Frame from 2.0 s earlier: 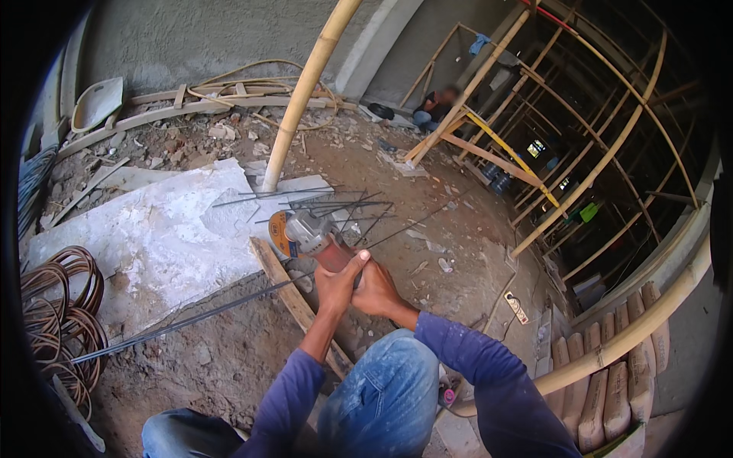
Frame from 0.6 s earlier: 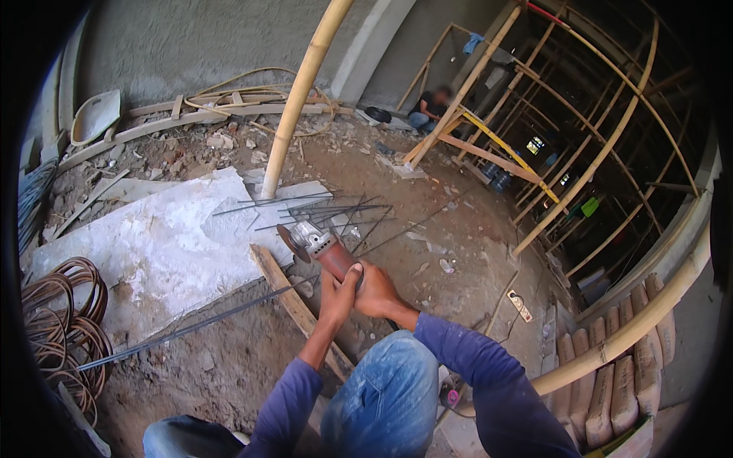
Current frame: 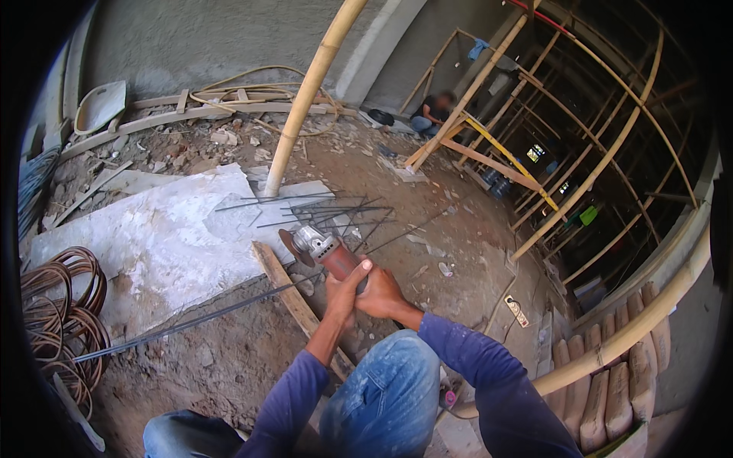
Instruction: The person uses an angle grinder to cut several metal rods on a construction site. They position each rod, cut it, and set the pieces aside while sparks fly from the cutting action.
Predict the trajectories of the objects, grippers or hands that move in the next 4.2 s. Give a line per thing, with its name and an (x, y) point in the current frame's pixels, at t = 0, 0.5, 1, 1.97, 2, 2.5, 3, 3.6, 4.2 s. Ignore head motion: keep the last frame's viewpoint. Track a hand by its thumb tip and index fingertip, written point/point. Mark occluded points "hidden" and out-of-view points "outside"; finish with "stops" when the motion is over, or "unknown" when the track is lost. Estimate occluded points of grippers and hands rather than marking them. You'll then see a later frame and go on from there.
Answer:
left hand: (367, 262)/(361, 259) (366, 264)/(355, 265) stops
right hand: (347, 292)/(357, 265) (350, 297)/(355, 280) stops

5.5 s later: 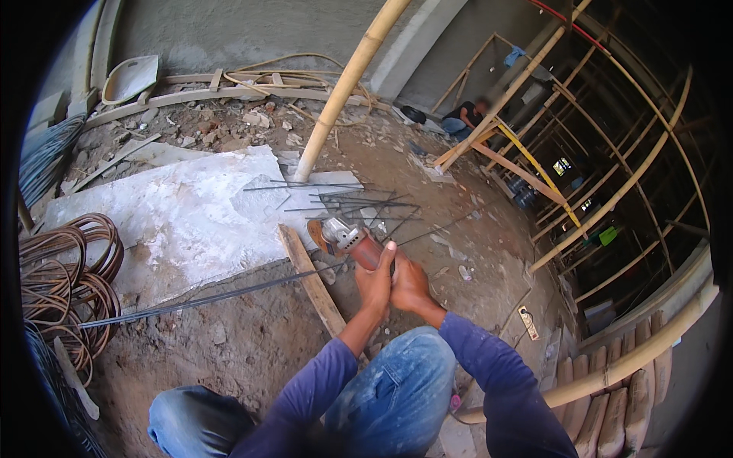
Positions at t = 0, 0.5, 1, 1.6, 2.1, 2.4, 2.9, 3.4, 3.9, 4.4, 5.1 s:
red and grey angle grinder: (359, 245) (358, 238) (361, 235) (367, 225) (362, 223) (362, 225) (358, 232) (362, 233) (365, 235) (358, 229) (358, 227)
left hand: (391, 245)/(381, 249) (395, 243)/(386, 246) (395, 253)/(392, 245) (381, 228)/(385, 240) (378, 231)/(376, 228) (376, 232)/(377, 233) (369, 236)/(370, 239) (380, 236)/(376, 239) (390, 241)/(391, 243) (386, 235)/(383, 236) (363, 240)/(380, 240)
right hand: (383, 280)/(393, 258) (377, 274)/(391, 252) (366, 279)/(378, 254) (373, 268)/(388, 243) (373, 264)/(391, 250) (373, 266)/(390, 250) (374, 269)/(389, 257) (371, 272)/(386, 255) (371, 278)/(376, 257) (366, 272)/(371, 252) (372, 272)/(372, 261)

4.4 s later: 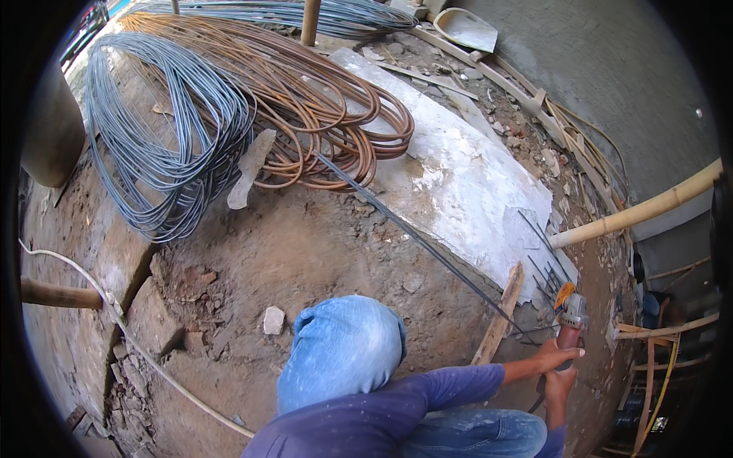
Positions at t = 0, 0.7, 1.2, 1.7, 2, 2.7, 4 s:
red and grey angle grinder: (569, 329) (574, 328) (582, 339) (581, 335) stops
left hand: (580, 352)/(573, 348) (575, 342)/(572, 350) (473, 266)/(471, 266) (452, 256)/(452, 256) stops

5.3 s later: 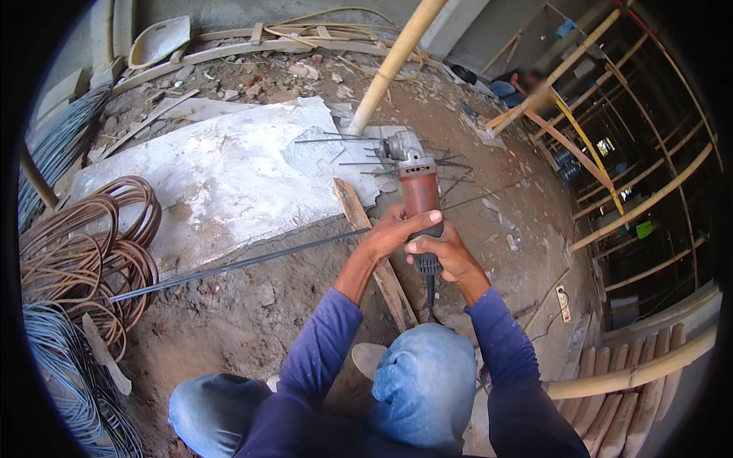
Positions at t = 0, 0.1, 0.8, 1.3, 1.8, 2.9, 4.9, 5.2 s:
red and grey angle grinder: (419, 188) (419, 203) (464, 200) (457, 208) (396, 245) (422, 265) (434, 269) (430, 260)
left hand: (435, 215)/(435, 216) (437, 226)/(431, 228) (420, 223)/(418, 225) (422, 249)/(416, 249) (432, 261)/(413, 257) (435, 293)/(420, 272) (390, 270)/(373, 260) (306, 242)/(291, 242)
right hand: (411, 243)/(408, 223) (414, 254)/(409, 237) (451, 222)/(440, 216) (438, 229)/(435, 227) (395, 279)/(412, 262) (442, 270)/(411, 271) (423, 292)/(423, 291) (421, 285)/(424, 281)

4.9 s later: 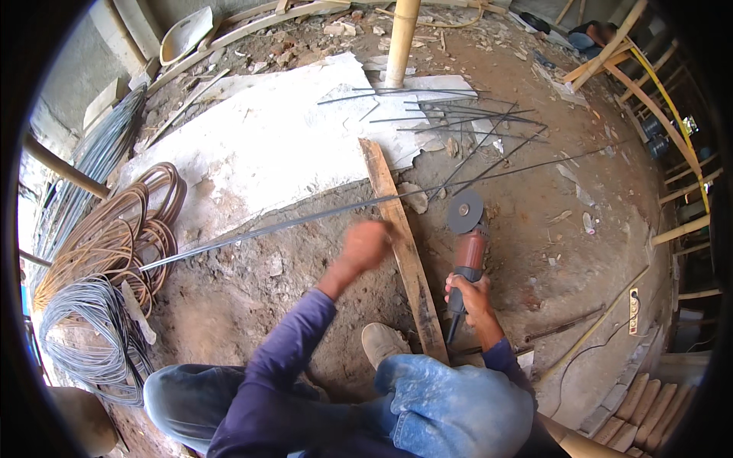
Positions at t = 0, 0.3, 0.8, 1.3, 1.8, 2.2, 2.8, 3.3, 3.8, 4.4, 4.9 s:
red and grey angle grinder: (470, 250) (465, 237) (443, 221) (433, 216) (431, 214) (433, 212) (432, 212) (440, 212) (427, 226) (423, 221) (420, 217)
bunch of long straight metal rods: (298, 221) (301, 215) (300, 216) (300, 216) (296, 218) (292, 220) (289, 220) (292, 220) (278, 223) (285, 222) (286, 222)
left hand: (407, 246)/(396, 230) (322, 208)/(311, 207) (322, 215)/(314, 215) (322, 218)/(314, 216) (322, 217)/(315, 217) (323, 218)/(317, 218) (326, 218)/(318, 218) (323, 217)/(316, 219) (296, 220)/(288, 224) (309, 221)/(301, 223) (308, 221)/(301, 222)
right hand: (450, 276)/(452, 275) (449, 268)/(455, 262) (437, 258)/(444, 246) (430, 249)/(437, 236) (430, 248)/(436, 234) (434, 246)/(438, 231) (436, 246)/(439, 232) (436, 248)/(442, 237) (425, 261)/(430, 247) (423, 256)/(428, 241) (420, 252)/(426, 237)

